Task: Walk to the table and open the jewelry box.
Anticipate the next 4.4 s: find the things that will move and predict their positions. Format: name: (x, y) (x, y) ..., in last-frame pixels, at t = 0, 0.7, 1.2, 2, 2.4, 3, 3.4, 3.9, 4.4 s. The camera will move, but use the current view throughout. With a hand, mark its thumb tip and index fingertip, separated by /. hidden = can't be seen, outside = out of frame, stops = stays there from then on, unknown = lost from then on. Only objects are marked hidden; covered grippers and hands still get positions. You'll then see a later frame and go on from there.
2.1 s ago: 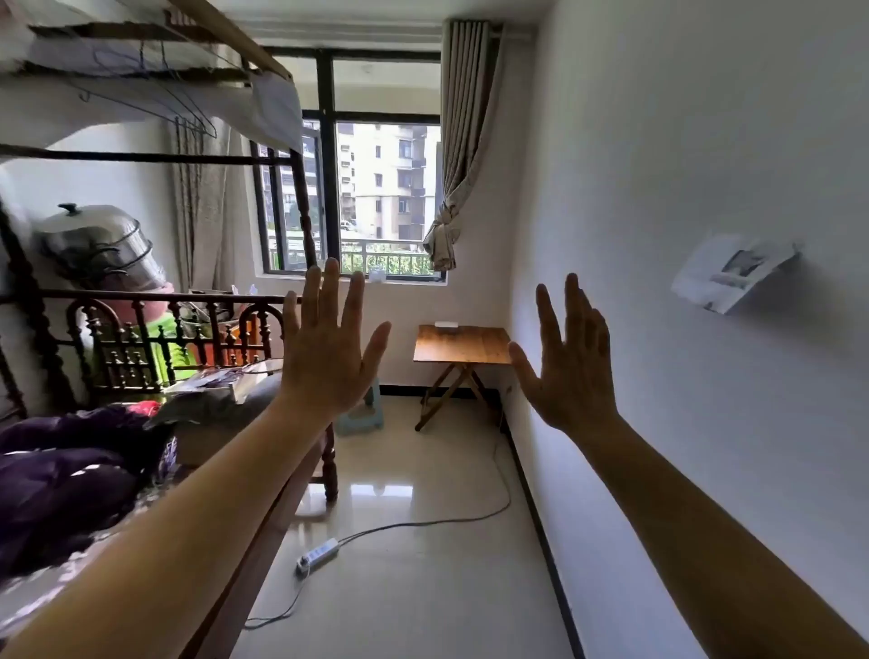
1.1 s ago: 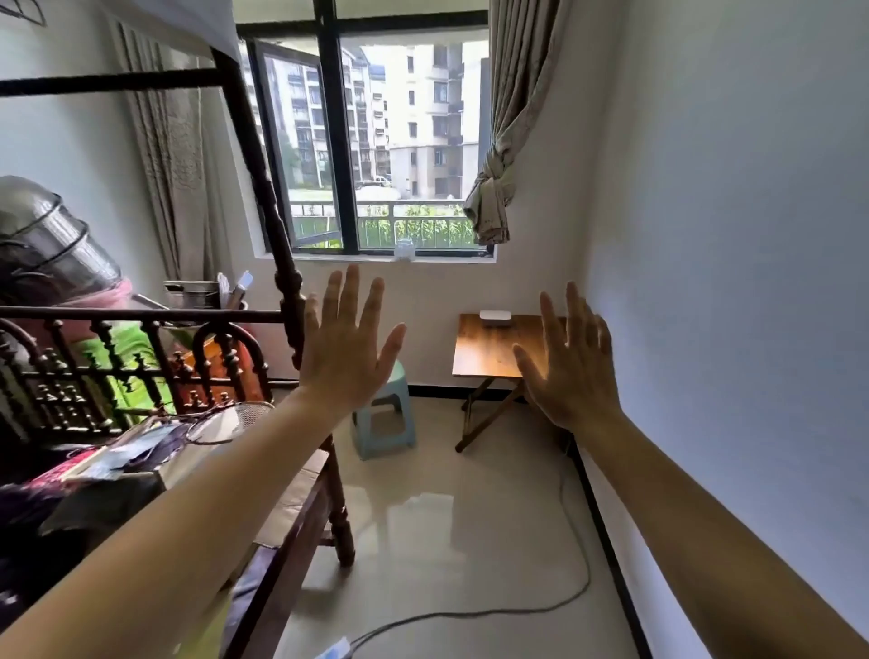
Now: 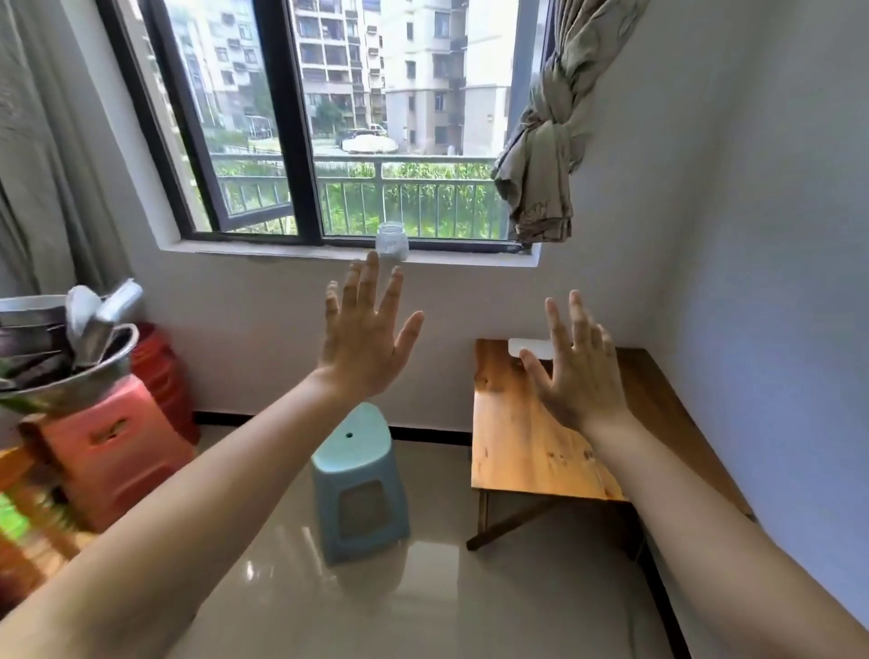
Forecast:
clear jewelry box with white lid: (530, 351) (530, 351) (530, 351) (530, 351) (530, 351) (527, 362) (510, 384) stops
left hand: (417, 313)/(393, 266) (461, 241)/(452, 226) (493, 257)/(491, 251) (525, 318)/(527, 315) (523, 342)/(522, 334) (516, 354)/(524, 346) (500, 371)/(514, 367) (492, 388)/(517, 368) (497, 377)/(515, 367)
right hand: (524, 348)/(551, 300) (529, 265)/(548, 245) (547, 268)/(571, 264) (558, 332)/(578, 337) (547, 352)/(565, 357) (537, 369)/(552, 374) (513, 394)/(529, 406) (512, 397)/(531, 408) (507, 391)/(531, 408)

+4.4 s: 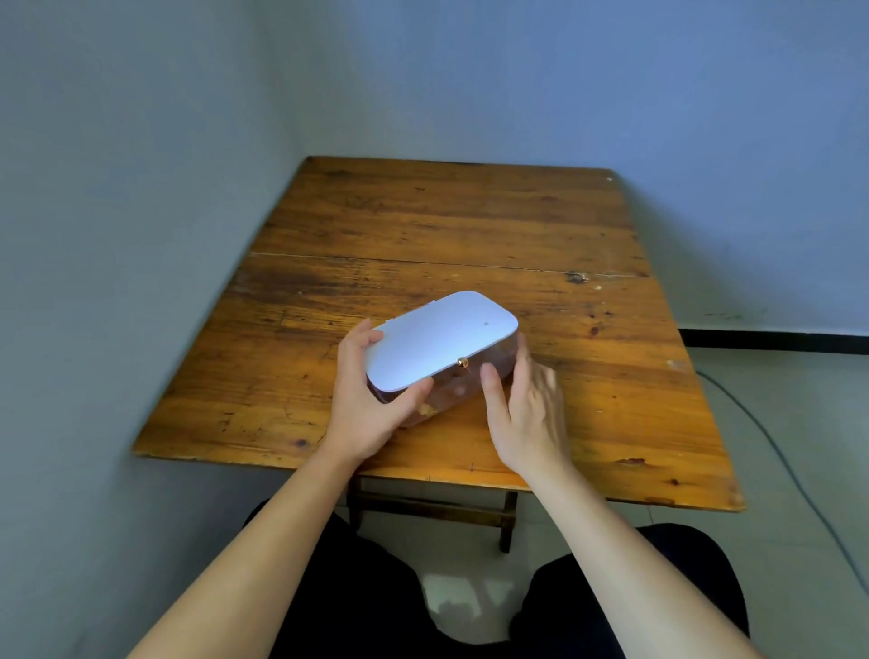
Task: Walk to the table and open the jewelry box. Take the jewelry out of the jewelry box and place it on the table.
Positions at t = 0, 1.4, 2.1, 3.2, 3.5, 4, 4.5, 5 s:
clear jewelry box with white lid: (443, 353) (414, 336) stops
silver necklace with round pendant: hidden (378, 370) hidden (558, 294) (596, 399) (580, 417) stops
silver necklace with round pendant: hidden (423, 354) (416, 362) (715, 242) (673, 365) (635, 415) stops
left hand: (426, 385)/(384, 333) (378, 351)/(388, 335) (362, 351)/(370, 353) (551, 268)/(549, 265) (600, 373)/(597, 374) (536, 325)/(534, 322) (393, 405)/(400, 399) (385, 389)/(384, 377)
right hand: (491, 365)/(523, 330) (444, 335)/(433, 317) (433, 347)/(427, 348) (749, 191)/(739, 198) (696, 323)/(686, 323) (637, 359)/(629, 351) (501, 363)/(485, 358) (451, 374)/(430, 363)

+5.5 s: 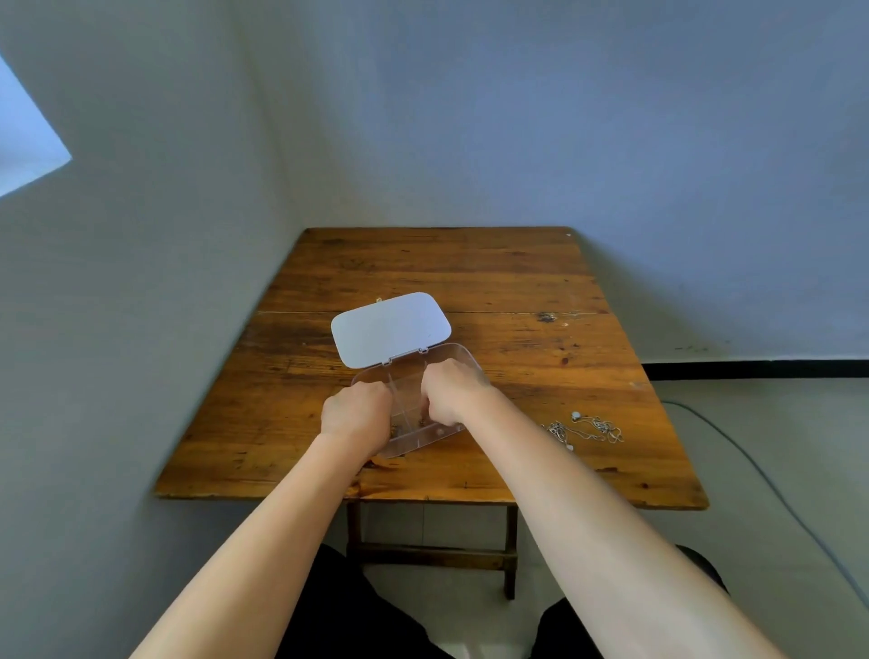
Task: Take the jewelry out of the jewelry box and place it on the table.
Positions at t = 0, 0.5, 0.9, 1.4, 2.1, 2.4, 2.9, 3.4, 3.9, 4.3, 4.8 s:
gold chain with red pendant: hidden hidden (466, 330) (555, 367) (514, 444) stops
thin rose-gold necklace: (435, 410) (438, 396) (548, 326) (674, 348) (599, 410) (588, 405) stops
small silver chain: (456, 377) (456, 377) (456, 377) (456, 377) (456, 377) (456, 377) (456, 377) (452, 378) (448, 380) (491, 330) (610, 344)
left hand: (373, 417)/(380, 408) (386, 405)/(388, 405) (457, 313)/(462, 316) (562, 328)/(562, 326) (524, 383)/(528, 379) (441, 345)/(449, 339) (406, 388)/(413, 385) (410, 397)/(414, 411) (411, 393)/(411, 416) (413, 390)/(414, 408) (506, 378)/(515, 360)
right hand: (440, 407)/(433, 407) (434, 365)/(434, 373) (584, 281)/(576, 288) (705, 301)/(696, 310) (624, 388)/(614, 381) (567, 356)/(557, 351) (458, 367)/(446, 359) (456, 369)/(450, 364) (451, 364)/(440, 358) (510, 309)/(498, 296) (629, 333)/(622, 317)

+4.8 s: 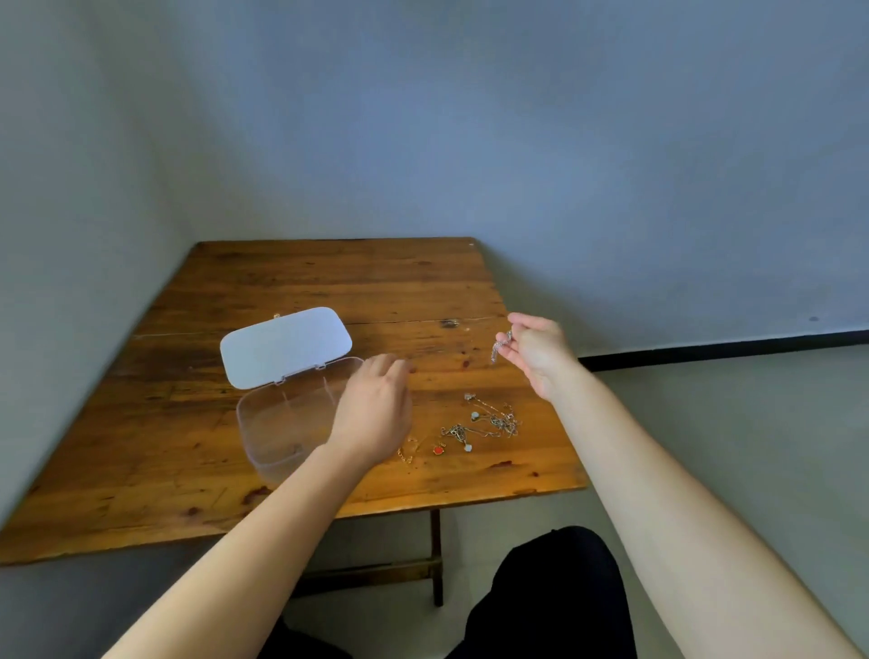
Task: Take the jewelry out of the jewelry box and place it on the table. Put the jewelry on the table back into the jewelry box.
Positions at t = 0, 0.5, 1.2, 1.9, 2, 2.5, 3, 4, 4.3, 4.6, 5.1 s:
thin rose-gold necklace: (487, 405) (487, 405) (489, 406) (466, 381) (461, 374) (368, 343) (236, 316) (253, 369) (275, 410) (275, 416) (275, 425)
small silver chain: (500, 345) (495, 389) (495, 389) (504, 383) (508, 382) (448, 351) (370, 311) (301, 410) stops
left hand: (400, 385)/(410, 367) (435, 429)/(439, 417) (460, 390)/(459, 381) (426, 325)/(429, 329) (415, 311)/(420, 315) (335, 277)/(335, 276) (222, 216)/(214, 210) (238, 291)/(237, 288) (265, 390)/(269, 386) (279, 399)/(279, 394) (454, 416)/(450, 403)
right hand: (514, 334)/(509, 319) (531, 370)/(520, 354) (507, 374)/(504, 368) (514, 379)/(509, 381) (520, 373)/(515, 377) (527, 357)/(520, 357) (373, 307)/(373, 299) (328, 397)/(311, 386) (333, 395)/(321, 380) (355, 381)/(345, 365) (514, 408)/(508, 400)

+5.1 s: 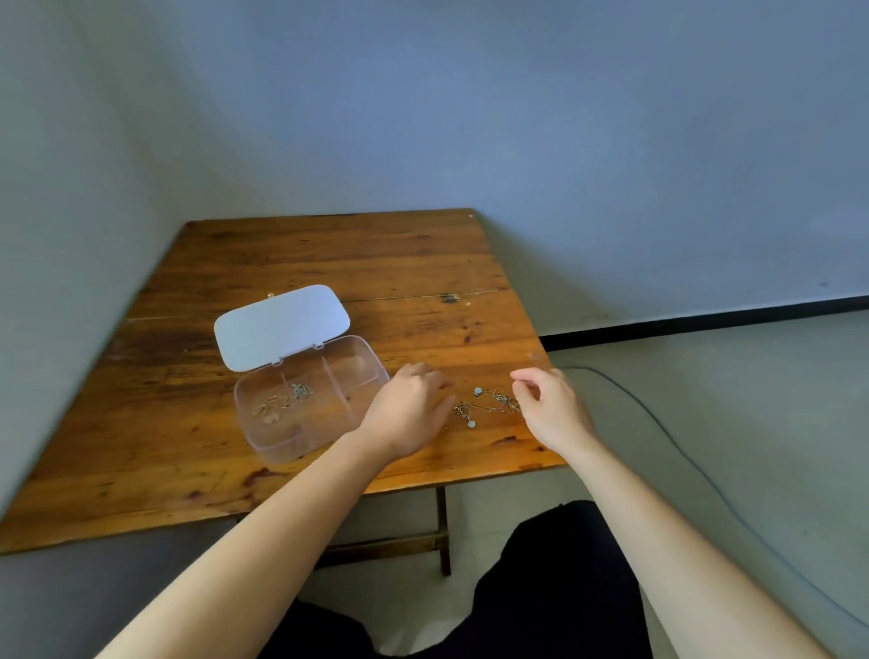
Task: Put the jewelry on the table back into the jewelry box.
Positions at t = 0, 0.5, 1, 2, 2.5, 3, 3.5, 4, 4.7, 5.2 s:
silver necklace with round pendant: (463, 412) (451, 388) (438, 360) (283, 420) (291, 432) stops
silver necklace with round pendant: (500, 399) (496, 397) (521, 377) (333, 355) (322, 415) stops
gold chain with red pendant: (421, 428) (421, 428) (421, 428) (421, 428) (421, 428) (421, 428) (421, 428) (477, 365) (453, 258) (450, 277)
left hand: (456, 393)/(452, 380) (472, 410)/(468, 407) (430, 349)/(436, 353) (277, 410)/(279, 400) (269, 422)/(281, 409) (305, 426)/(311, 411) (382, 458)/(392, 445) (401, 392)/(408, 387) (410, 321)/(416, 304) (402, 325)/(411, 307)
right hand: (518, 383)/(512, 375) (506, 404)/(510, 406) (535, 364)/(527, 364) (331, 321)/(325, 325) (330, 390)/(325, 394) (424, 386)/(419, 377) (446, 426)/(443, 419) (488, 328)/(484, 327) (466, 245)/(462, 239) (466, 284)/(464, 275)

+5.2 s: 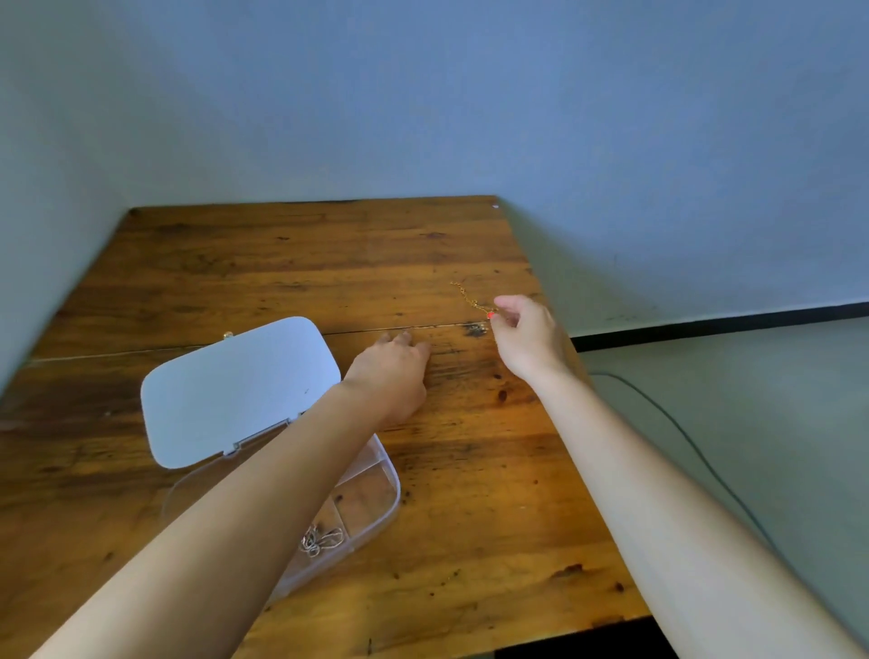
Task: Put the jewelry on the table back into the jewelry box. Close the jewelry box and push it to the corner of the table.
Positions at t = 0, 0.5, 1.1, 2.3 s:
gold chain with red pendant: (478, 304) (475, 322) stops
left hand: (412, 372)/(423, 342) (234, 413)/(201, 368) (137, 400)/(123, 395) (225, 538)/(216, 460)
right hand: (498, 314)/(495, 298) (372, 410)/(404, 371) (284, 589)/(368, 416) (304, 548)/(392, 407)

